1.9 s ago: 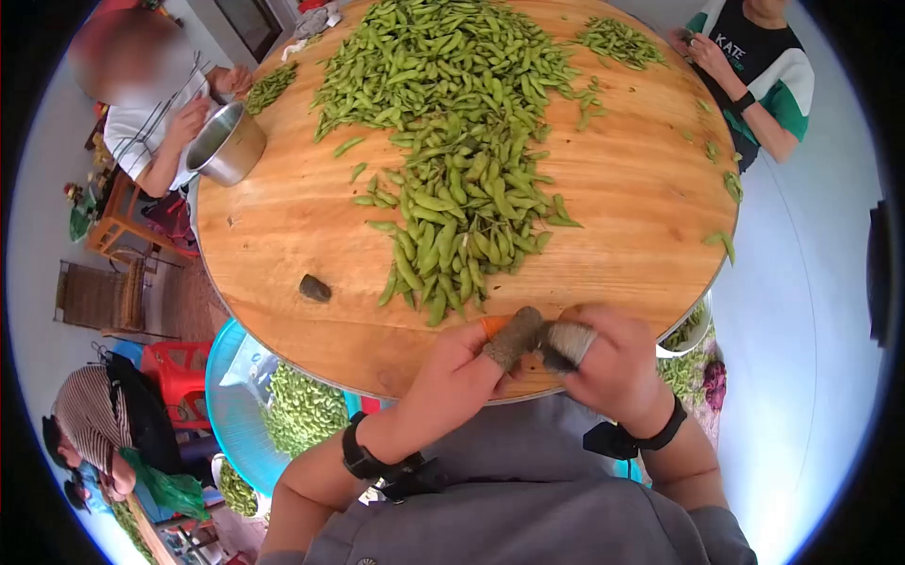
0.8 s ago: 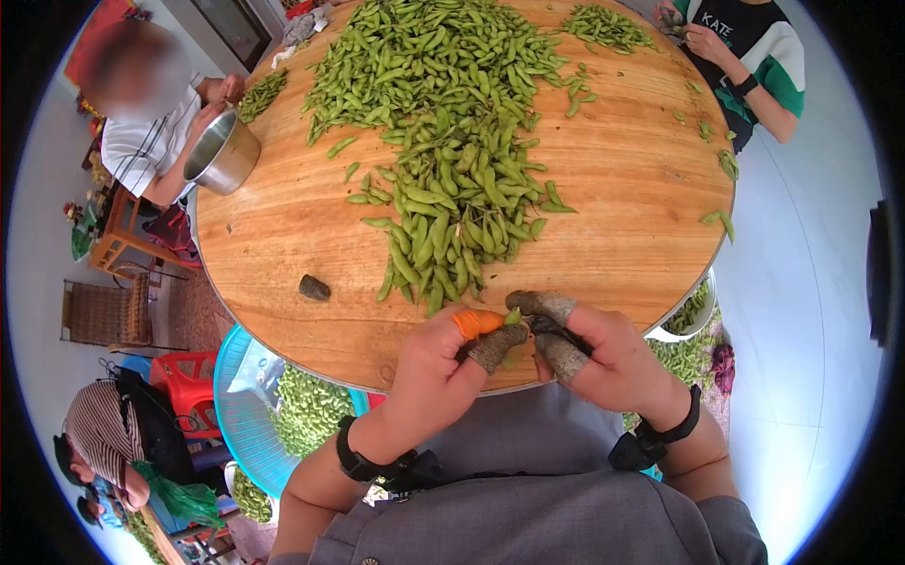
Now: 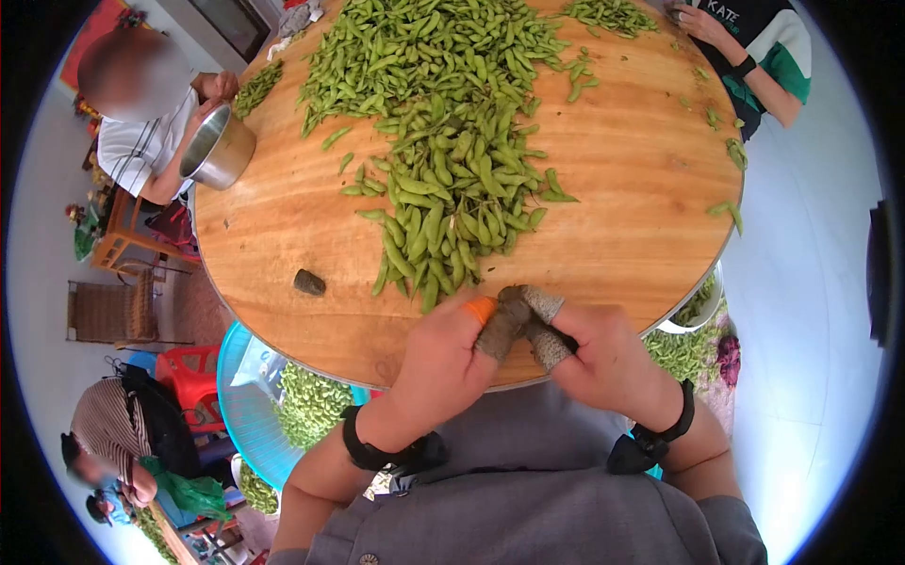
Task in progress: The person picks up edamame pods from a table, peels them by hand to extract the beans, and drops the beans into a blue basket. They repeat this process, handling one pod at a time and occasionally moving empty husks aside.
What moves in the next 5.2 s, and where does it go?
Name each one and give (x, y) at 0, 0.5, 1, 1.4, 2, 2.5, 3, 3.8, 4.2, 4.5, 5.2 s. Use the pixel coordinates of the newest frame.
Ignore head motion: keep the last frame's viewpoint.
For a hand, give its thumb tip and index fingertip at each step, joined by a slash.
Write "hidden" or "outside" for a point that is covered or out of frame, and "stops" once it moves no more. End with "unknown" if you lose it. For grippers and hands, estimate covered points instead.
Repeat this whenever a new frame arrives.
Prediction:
small black cutter: (554, 333) (540, 294) (534, 289) (556, 329) (545, 311) (546, 330) (534, 321) (551, 309) (558, 330) (572, 350) (594, 320)
green edamame pod: (495, 305) (479, 292) (467, 303) (518, 348) hidden hidden hidden hidden hidden hidden hidden
left hand: (503, 326)/(500, 315) (492, 299)/(504, 293) (459, 313)/(492, 310) (483, 319)/(501, 308) (495, 332)/(508, 331) (495, 334)/(500, 312) (495, 341)/(502, 328) (487, 321)/(499, 284) (503, 334)/(504, 299) (518, 367)/(531, 325) (550, 356)/(562, 345)
right hand: (545, 348)/(521, 303) (534, 322)/(530, 294) (518, 304)/(512, 313) (526, 360)/(529, 326) (527, 343)/(516, 312) (539, 353)/(517, 303) (542, 338)/(503, 312) (528, 333)/(527, 298) (539, 341)/(543, 320) (560, 358)/(565, 340) (577, 360)/(562, 341)

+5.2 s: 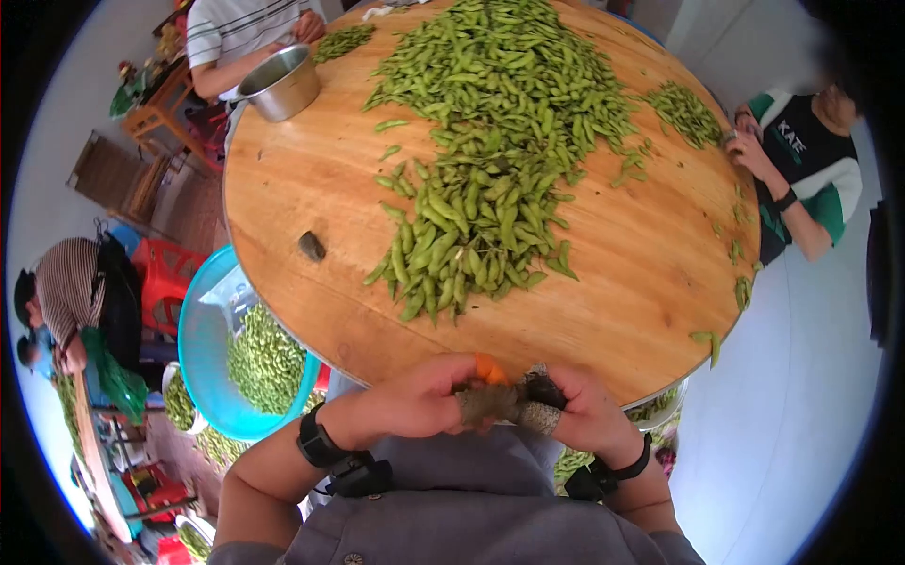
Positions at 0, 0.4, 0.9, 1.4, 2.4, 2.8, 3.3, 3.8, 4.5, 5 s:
small black cutter: (544, 390) (522, 395) (501, 430) (501, 384) (596, 269) (561, 366) (520, 368) (511, 363) (511, 376) (518, 383)
green edamame pod: (563, 253) (563, 253) (563, 253) (563, 253) (563, 253) (510, 369) (503, 338) (493, 349) (490, 347) hidden
left hand: (494, 404)/(509, 399) (476, 381)/(487, 360) (466, 412)/(481, 420) (455, 373)/(470, 382) (431, 337)/(445, 346) (478, 338)/(495, 348) (458, 363)/(486, 346) (463, 364)/(473, 355) (470, 356)/(475, 367) (483, 357)/(497, 364)
right hand: (516, 417)/(510, 396) (506, 408)/(518, 393) (470, 445)/(475, 423) (466, 398)/(468, 379) (576, 276)/(594, 269) (515, 384)/(526, 359) (510, 387)/(507, 339) (509, 383)/(488, 349) (508, 409)/(487, 378) (513, 395)/(497, 364)

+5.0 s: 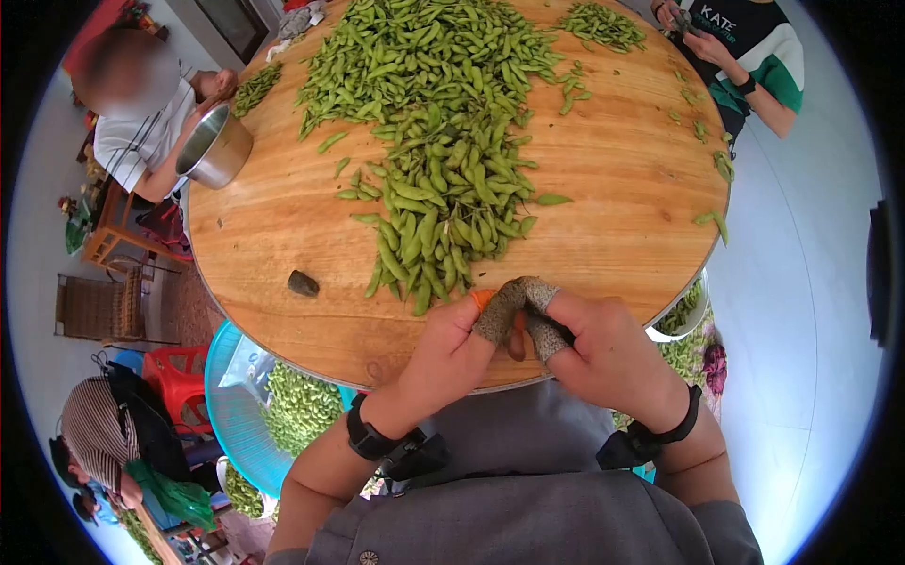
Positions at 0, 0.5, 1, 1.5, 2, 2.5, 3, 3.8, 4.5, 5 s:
small black cutter: (553, 325) (548, 323) (542, 322) (547, 332) (540, 340) (542, 318) (550, 327) (546, 189) (568, 322) hidden
green edamame pod: (552, 199) (552, 199) (552, 199) (552, 199) (552, 199) (552, 199) (552, 199) (540, 193) (502, 319) (450, 299)
left hand: (508, 315)/(525, 317) (476, 304)/(506, 321) (480, 343)/(501, 318) (487, 348)/(501, 326) (486, 332)/(503, 331) (494, 325)/(507, 276) (508, 340)/(514, 316) (458, 308)/(484, 294) (507, 365)/(519, 359) (462, 334)/(475, 324)
right hand: (554, 339)/(525, 314) (548, 335)/(523, 289) (543, 351)/(520, 297) (546, 350)/(514, 307) (525, 352)/(502, 322) (512, 347)/(512, 323) (539, 354)/(548, 335) (545, 203)/(552, 192) (541, 356)/(549, 343) (544, 325)/(541, 313)

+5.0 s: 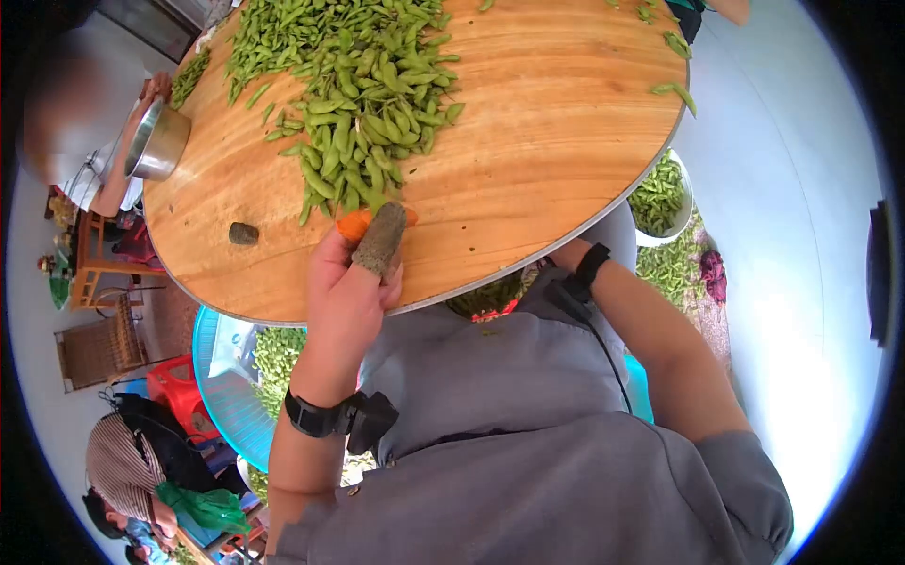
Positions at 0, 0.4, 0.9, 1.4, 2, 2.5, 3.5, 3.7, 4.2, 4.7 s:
small black cutter: hidden hidden hidden hidden hidden hidden hidden (577, 279) (417, 208) (377, 176)
green edamame pod: hidden hidden hidden hidden hidden hidden hidden (553, 284) (474, 241) (431, 194)
left hand: (387, 231)/(403, 218) (392, 226)/(403, 213) (387, 225)/(402, 212) (388, 227)/(402, 214) (393, 233)/(402, 213) (392, 235)/(402, 215) (397, 240)/(407, 216) (384, 248)/(400, 225) (388, 221)/(409, 215) (354, 205)/(373, 180)
right hand: (512, 232)/(508, 222) (503, 237)/(500, 229) (498, 240)/(493, 232) (503, 245)/(498, 236) (504, 248)/(499, 239) (496, 254)/(490, 244) (518, 258)/(513, 252) (561, 274)/(554, 280) (390, 253)/(373, 214) (362, 212)/(353, 189)

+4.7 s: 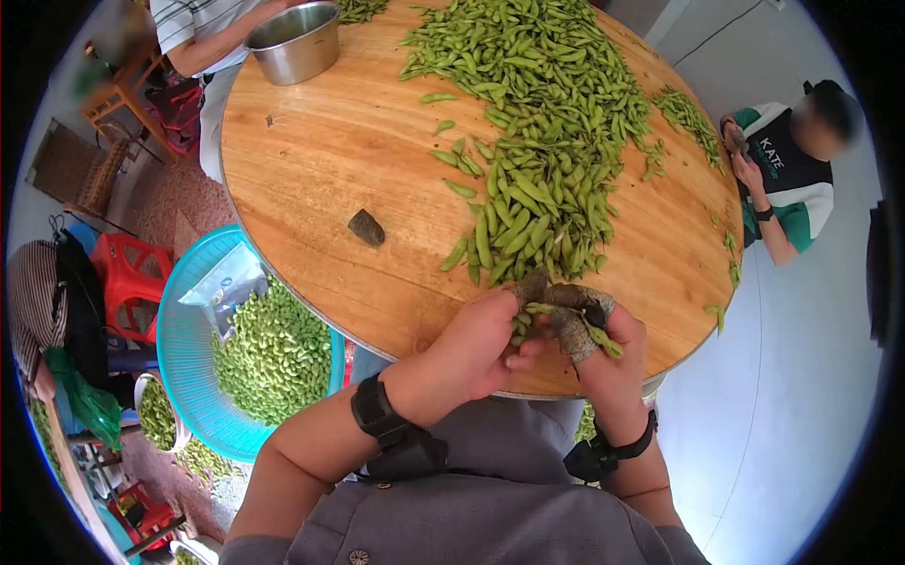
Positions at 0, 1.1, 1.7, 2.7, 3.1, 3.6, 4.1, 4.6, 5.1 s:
small black cutter: (588, 311) (616, 361) (617, 361) (614, 354) (636, 304) (636, 323) (629, 329) (617, 350) (606, 350)
green edamame pod: (604, 340) (581, 338) (585, 342) (589, 330) (585, 371) stops
green edamame pod: hidden (603, 263) (603, 263) (603, 263) (603, 263) (596, 282) (587, 303) (576, 327) (582, 335)
left hand: (521, 297)/(549, 289) (542, 366)/(575, 353) (539, 367)/(569, 340) (562, 356)/(577, 333) (540, 344)/(560, 329) (579, 337)/(582, 335) (569, 356)/(587, 357) (568, 352)/(583, 340) (574, 358)/(588, 358)
right hand: (559, 326)/(557, 301) (608, 384)/(599, 344) (611, 376)/(605, 328) (608, 374)/(608, 328) (625, 324)/(624, 301) (622, 338)/(629, 315) (615, 343)/(612, 329) (607, 369)/(605, 324) (602, 373)/(578, 349)

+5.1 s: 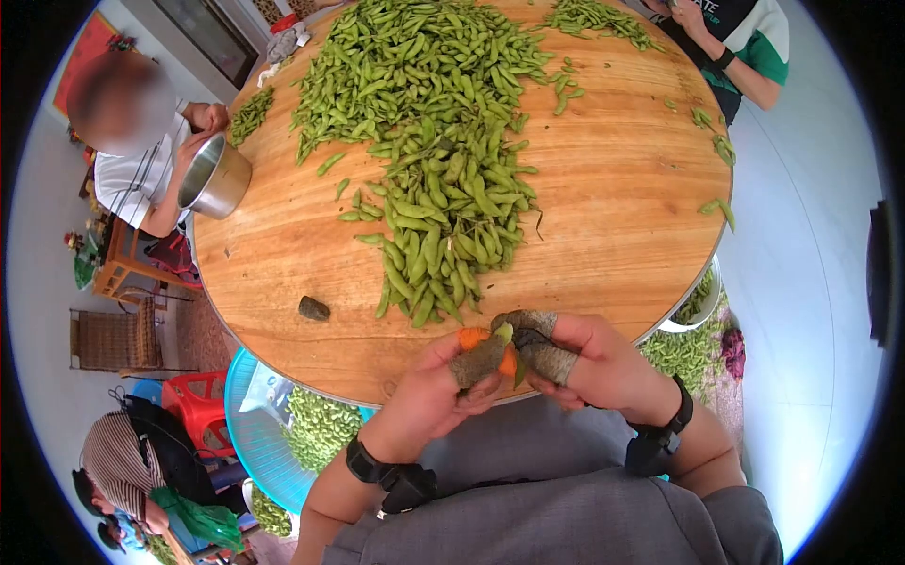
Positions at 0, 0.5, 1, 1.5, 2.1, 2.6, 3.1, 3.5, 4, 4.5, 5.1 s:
small black cutter: (534, 339) (552, 350) (543, 250) (572, 326) (546, 337) (534, 349) (553, 358) (557, 362) (549, 362) (551, 356) (531, 336)
green edamame pod: (503, 332) (497, 359) (491, 384) hidden hidden hidden hidden hidden hidden hidden hidden
green edamame pod: hidden hidden hidden (502, 291) (507, 322) (511, 346) (526, 380) (514, 364) (510, 360) (502, 380) (505, 384)
left hand: (484, 366)/(502, 360) (492, 370)/(515, 345) (462, 364)/(483, 340) (513, 344)/(538, 312) (486, 376)/(503, 347) (511, 389)/(520, 385) (516, 415)/(537, 392) (506, 394)/(517, 368) (473, 389)/(500, 361) (506, 348)/(514, 370) (482, 334)/(495, 315)
right hand: (533, 368)/(503, 349) (541, 365)/(516, 325) (537, 265)/(546, 248) (549, 342)/(554, 316) (542, 362)/(519, 317) (531, 360)/(499, 359) (544, 377)/(514, 323) (551, 386)/(525, 343) (541, 380)/(517, 345) (545, 370)/(510, 339) (517, 362)/(513, 347)

